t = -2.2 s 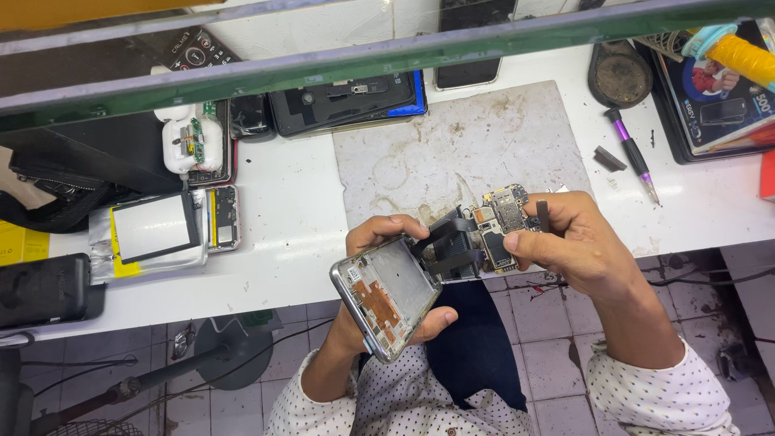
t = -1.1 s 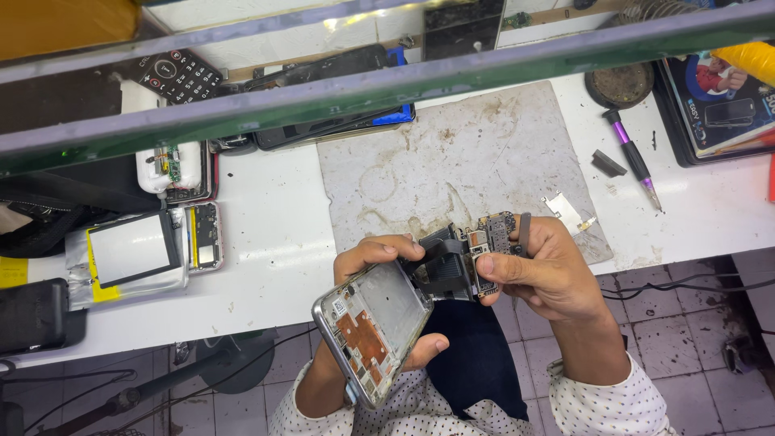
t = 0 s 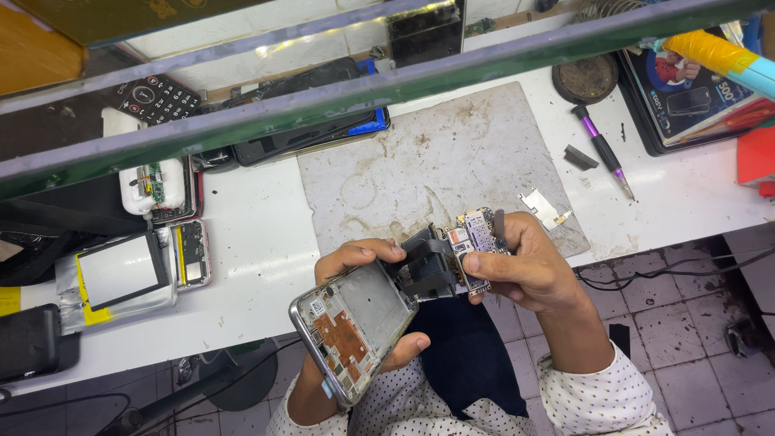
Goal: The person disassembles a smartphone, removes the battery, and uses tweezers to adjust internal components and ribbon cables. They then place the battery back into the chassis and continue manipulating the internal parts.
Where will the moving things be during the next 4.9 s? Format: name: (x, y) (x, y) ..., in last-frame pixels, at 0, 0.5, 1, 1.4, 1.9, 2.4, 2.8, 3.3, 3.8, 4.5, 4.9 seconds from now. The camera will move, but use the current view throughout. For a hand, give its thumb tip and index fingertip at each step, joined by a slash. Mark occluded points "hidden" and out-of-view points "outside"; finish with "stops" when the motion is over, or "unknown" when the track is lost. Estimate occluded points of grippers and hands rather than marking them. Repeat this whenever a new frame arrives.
smartphone display and chassis: (354, 331) (352, 333) (351, 334) (352, 334) (371, 312) (402, 264) (444, 272) (435, 305) (437, 297) (429, 294) (426, 285)
phone circuit board: (476, 248) (475, 254) (478, 253) (479, 251) (484, 243) (489, 223) hidden hidden hidden hidden (447, 321)
metal tweezers: (499, 226) (498, 240) (501, 238) (502, 236) (506, 229) (488, 289) (475, 332) (460, 381) (448, 377) (445, 373) (431, 377)
left hand: (425, 335)/(368, 255) (423, 335)/(365, 255) (422, 338)/(367, 257) (423, 336)/(366, 258) (429, 332)/(375, 234) (403, 317)/(369, 219) (410, 329)/(422, 233) (384, 326)/(452, 271) (378, 320)/(454, 264) (374, 307)/(445, 254) (412, 329)/(433, 251)
right hand: (473, 259)/(467, 263) (469, 283)/(467, 281) (471, 280)/(470, 278) (471, 280)/(475, 279) (479, 270)/(471, 260) (485, 257)/(465, 233) (506, 276)/(493, 277) (459, 328)/(448, 336) (455, 322)/(447, 324) (454, 325)/(443, 324) (450, 329)/(437, 334)

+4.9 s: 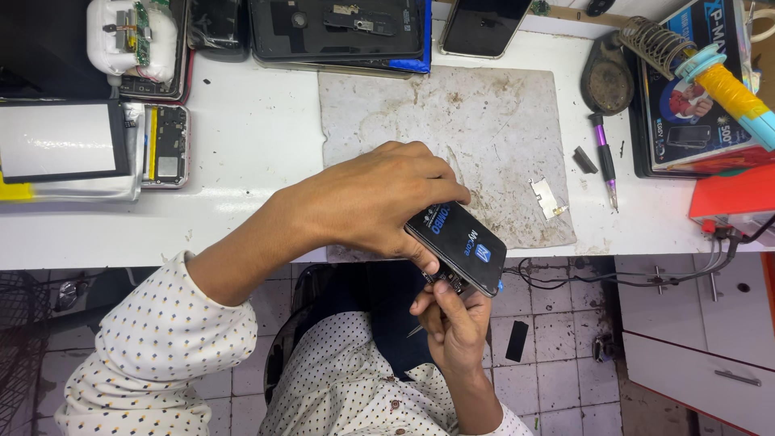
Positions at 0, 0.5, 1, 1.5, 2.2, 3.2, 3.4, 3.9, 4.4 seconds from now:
smartphone display and chassis: (441, 236) (450, 217) (437, 212) (437, 212) (437, 212) (437, 212) (437, 212) (430, 217) (426, 219)
phone circuit board: (443, 277) (450, 265) (444, 273) (439, 274) (434, 282) (432, 291) (438, 283) stops
dark phone battery: hidden hidden hidden (406, 240) (406, 240) (406, 240) (406, 240) (406, 240) (391, 229)
metal tweezers: (418, 328) (414, 329) hidden hidden hidden hidden hidden (496, 300) (505, 311)
left hand: (426, 274)/(463, 201) (454, 247)/(435, 188) (426, 251)/(412, 243) (422, 288)/(417, 265) (423, 268)/(430, 278) (434, 271)/(443, 287) (434, 272)/(443, 289) (431, 271)/(444, 281) (441, 257)/(453, 271)
right hand: (446, 286)/(431, 288) (445, 288)/(421, 290) (443, 281)/(419, 297) (476, 282)/(434, 292) (450, 315)/(427, 301) (437, 308)/(423, 310) (455, 304)/(465, 287) (475, 278)/(479, 258) (473, 271)/(482, 260)

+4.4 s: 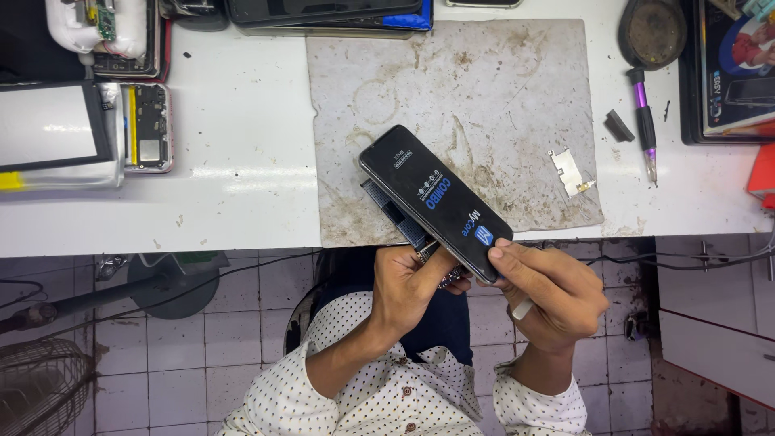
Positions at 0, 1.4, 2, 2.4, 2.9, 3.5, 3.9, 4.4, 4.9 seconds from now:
smartphone display and chassis: (436, 203) (448, 188) (457, 188) stops
phone circuit board: (447, 271) (452, 256) (455, 260) (450, 261) (450, 261) stops
dark phone battery: (396, 214) (406, 220) (418, 226) stops
metal tweezers: (523, 308) (544, 289) (520, 281) (508, 277) (512, 278) (510, 278) (500, 277) stops
left hand: (454, 244)/(468, 258) (451, 240)/(464, 253) (437, 261)/(439, 280) (439, 258)/(436, 280) (437, 255)/(438, 274) stops
right hand: (490, 260)/(499, 251) (521, 231)/(523, 220) (472, 280)/(479, 273) (471, 259)/(460, 260) (469, 255)/(460, 258) (466, 255)/(460, 259) (453, 265)/(455, 262) (452, 258)/(458, 266) (465, 274)/(464, 258)

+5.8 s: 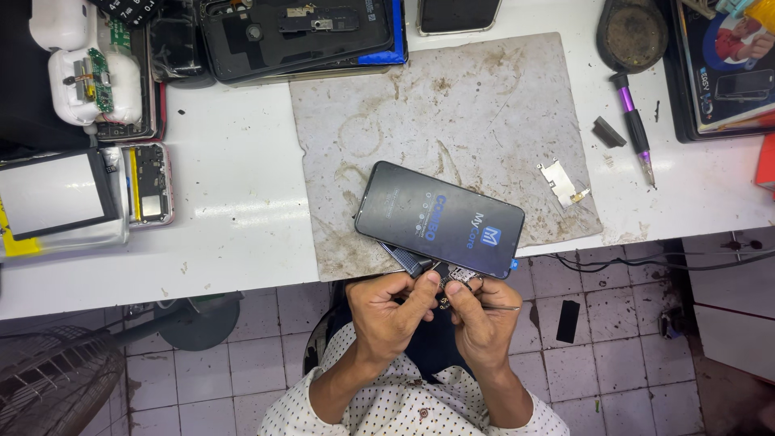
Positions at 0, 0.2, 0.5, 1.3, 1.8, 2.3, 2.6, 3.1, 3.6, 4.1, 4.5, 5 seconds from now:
metal tweezers: (499, 308) (502, 307) (501, 306) (496, 301) (495, 306) (478, 311) (431, 318) (426, 327) (414, 311) (386, 279) (387, 271) (395, 264)
left hand: (433, 276)/(432, 298) (434, 277)/(434, 296) (438, 276)/(429, 297) (426, 289)/(430, 290) (421, 282)/(424, 282) (416, 290)/(424, 280) (416, 292)/(424, 284) (424, 305)/(423, 297) (418, 316)/(424, 294) (419, 301)/(429, 278) (427, 304)/(439, 278) (429, 294)/(438, 275)
right hand: (456, 286)/(453, 297) (456, 284)/(456, 300) (457, 285)/(457, 298) (455, 281)/(456, 292) (456, 282)/(456, 291) (479, 314)/(465, 306) (437, 334)/(432, 317) (429, 334)/(416, 325) (430, 326)/(411, 308) (433, 303)/(418, 295) (435, 307)/(423, 289) (433, 295)/(418, 290)

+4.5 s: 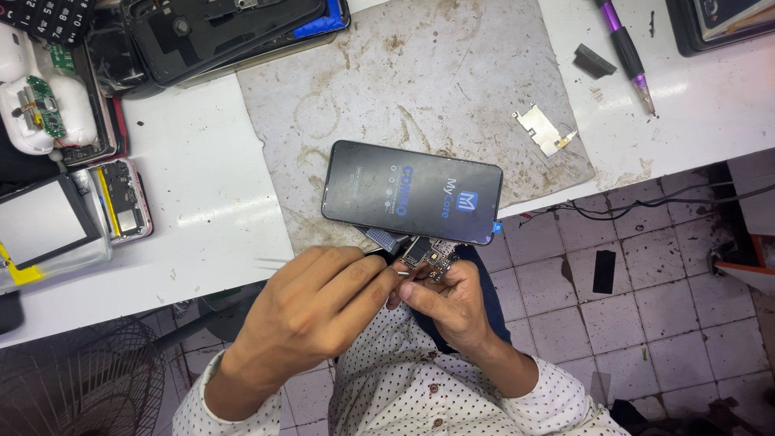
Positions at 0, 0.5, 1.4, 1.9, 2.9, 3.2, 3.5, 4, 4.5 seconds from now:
metal tweezers: (333, 265) (343, 257) (343, 246) stops
left hand: (381, 293)/(389, 266) (386, 282)/(390, 261) (397, 276)/(387, 265) (375, 264)/(380, 254) stops
right hand: (409, 290)/(397, 272) (406, 278)/(393, 274) (407, 276)/(395, 280) (410, 277)/(398, 275) (412, 271)/(402, 277) stops

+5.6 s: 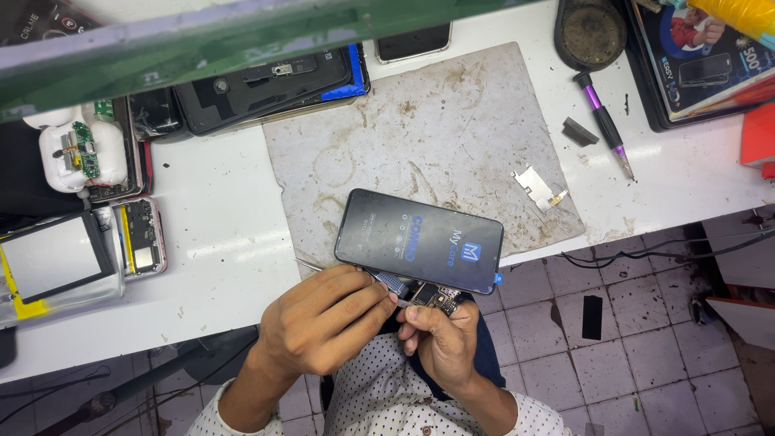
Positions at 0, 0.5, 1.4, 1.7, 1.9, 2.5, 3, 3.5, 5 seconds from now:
metal tweezers: (354, 285) (364, 288) (245, 214) stops
left hand: (388, 304)/(389, 295) (387, 306)/(390, 294) (370, 293)/(341, 216) (384, 306)/(355, 211) (376, 292)/(354, 211) (376, 288)/(351, 206) (377, 291)/(351, 207) (374, 291)/(349, 207) (383, 289)/(338, 202)
right hand: (415, 308)/(406, 318) (427, 320)/(403, 315) (450, 304)/(481, 249) (447, 300)/(477, 266) (448, 299)/(477, 262) (435, 327)/(426, 249) (417, 327)/(411, 246) (467, 301)/(509, 206) (462, 310)/(484, 222)

